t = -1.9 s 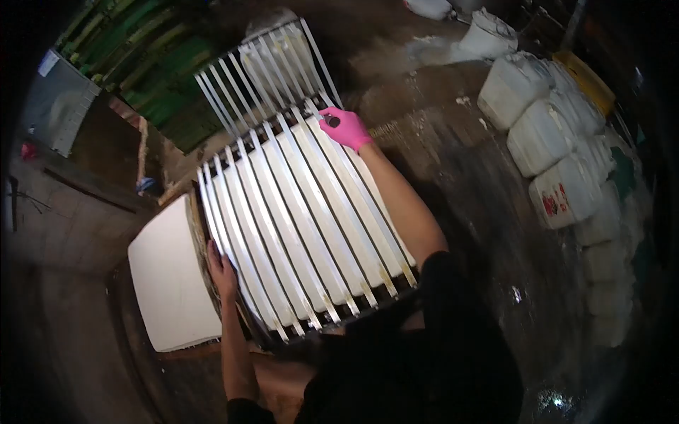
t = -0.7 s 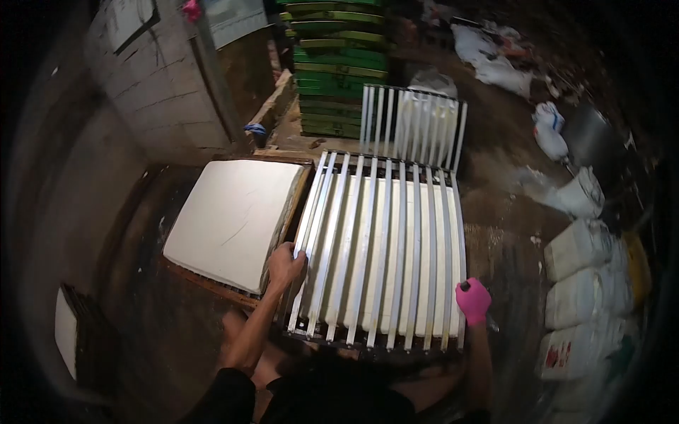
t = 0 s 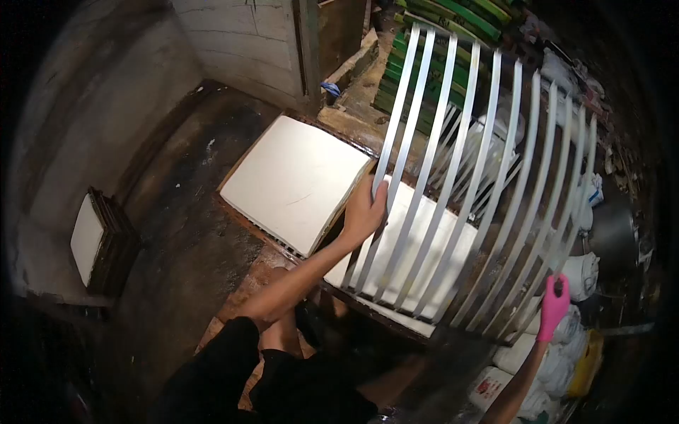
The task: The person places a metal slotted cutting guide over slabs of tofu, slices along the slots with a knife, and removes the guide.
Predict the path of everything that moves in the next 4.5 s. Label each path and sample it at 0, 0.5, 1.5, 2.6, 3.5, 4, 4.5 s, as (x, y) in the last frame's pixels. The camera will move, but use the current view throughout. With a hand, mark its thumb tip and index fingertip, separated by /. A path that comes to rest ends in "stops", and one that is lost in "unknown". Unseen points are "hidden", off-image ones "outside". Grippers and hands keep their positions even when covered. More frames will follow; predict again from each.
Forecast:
metal slotted cutting guide: (483, 189) (377, 234) (314, 132) (256, 147) (302, 189) (295, 181) (294, 179)
dark-handled knife: (558, 293) (489, 346) (276, 297) (184, 195) (243, 229) (222, 202) (221, 202)
left hand: (383, 183)/(378, 187) (233, 210)/(236, 212) (238, 28)/(250, 29) (273, 76)/(283, 79) (311, 130)/(323, 129) (286, 116)/(299, 118) (281, 114)/(294, 113)
right hand: (551, 279)/(554, 279) (473, 332)/(475, 333) (277, 270)/(279, 278) (192, 187)/(191, 196) (250, 223)/(249, 231) (230, 198)/(228, 208) (229, 199)/(226, 207)

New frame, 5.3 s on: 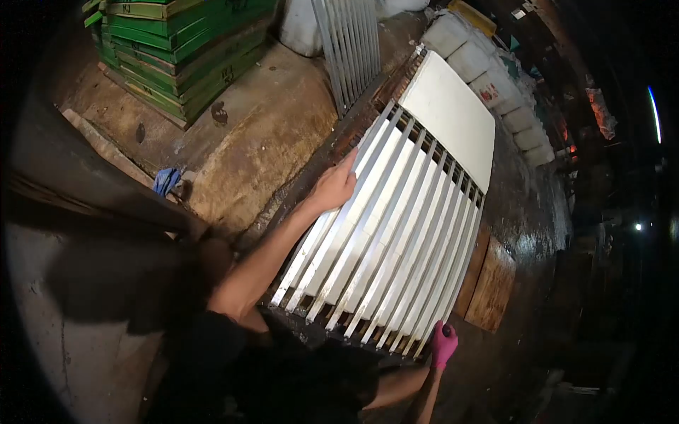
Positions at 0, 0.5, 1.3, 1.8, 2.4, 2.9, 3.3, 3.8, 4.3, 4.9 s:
dark-handled knife: (447, 332) (448, 331) (432, 176) (374, 200) (431, 168) (349, 347) (439, 150) (442, 257) (395, 322) (447, 215)
right hand: (441, 322)/(441, 326) (440, 321)/(441, 325) (441, 183)/(440, 170) (367, 202)/(372, 192) (427, 170)/(432, 161) (349, 332)/(352, 321) (434, 149)/(435, 147) (434, 262)/(439, 253) (391, 318)/(400, 306) (441, 217)/(445, 211)

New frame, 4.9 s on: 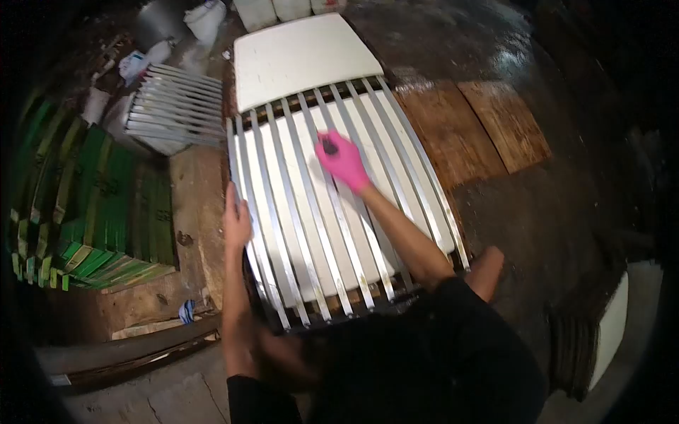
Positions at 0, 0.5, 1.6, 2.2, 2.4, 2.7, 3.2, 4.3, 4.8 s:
metal slotted cutting guide: (334, 199) (334, 199) (334, 199) (334, 199) (334, 199) (334, 199) (334, 199) (350, 187) outside
dark-handled knife: (327, 143) (343, 108) (405, 216) (372, 87) (427, 211) (481, 188) (394, 97) (512, 237) hidden
left hand: (242, 201)/(232, 184) (242, 202)/(231, 184) (243, 201)/(234, 183) (242, 201)/(233, 183) (241, 201)/(233, 184) (241, 202)/(233, 184) (242, 201)/(232, 183) (227, 187)/(195, 172) unknown
right hand: (320, 153)/(324, 142) (337, 114)/(341, 102) (402, 222)/(402, 209) (364, 93)/(367, 90) (424, 216)/(422, 202) (477, 192)/(475, 180) (388, 100)/(388, 96) (499, 242)/(496, 228) unknown

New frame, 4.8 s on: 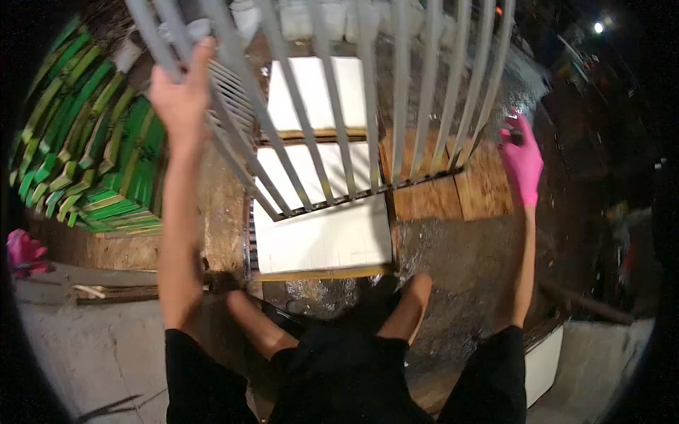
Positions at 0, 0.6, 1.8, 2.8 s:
metal slotted cutting guide: (337, 74) hidden (207, 388) (217, 376)
left hand: (205, 49)/(192, 63) (194, 386)/(104, 348) (208, 423)/(204, 421) (226, 395)/(228, 397)

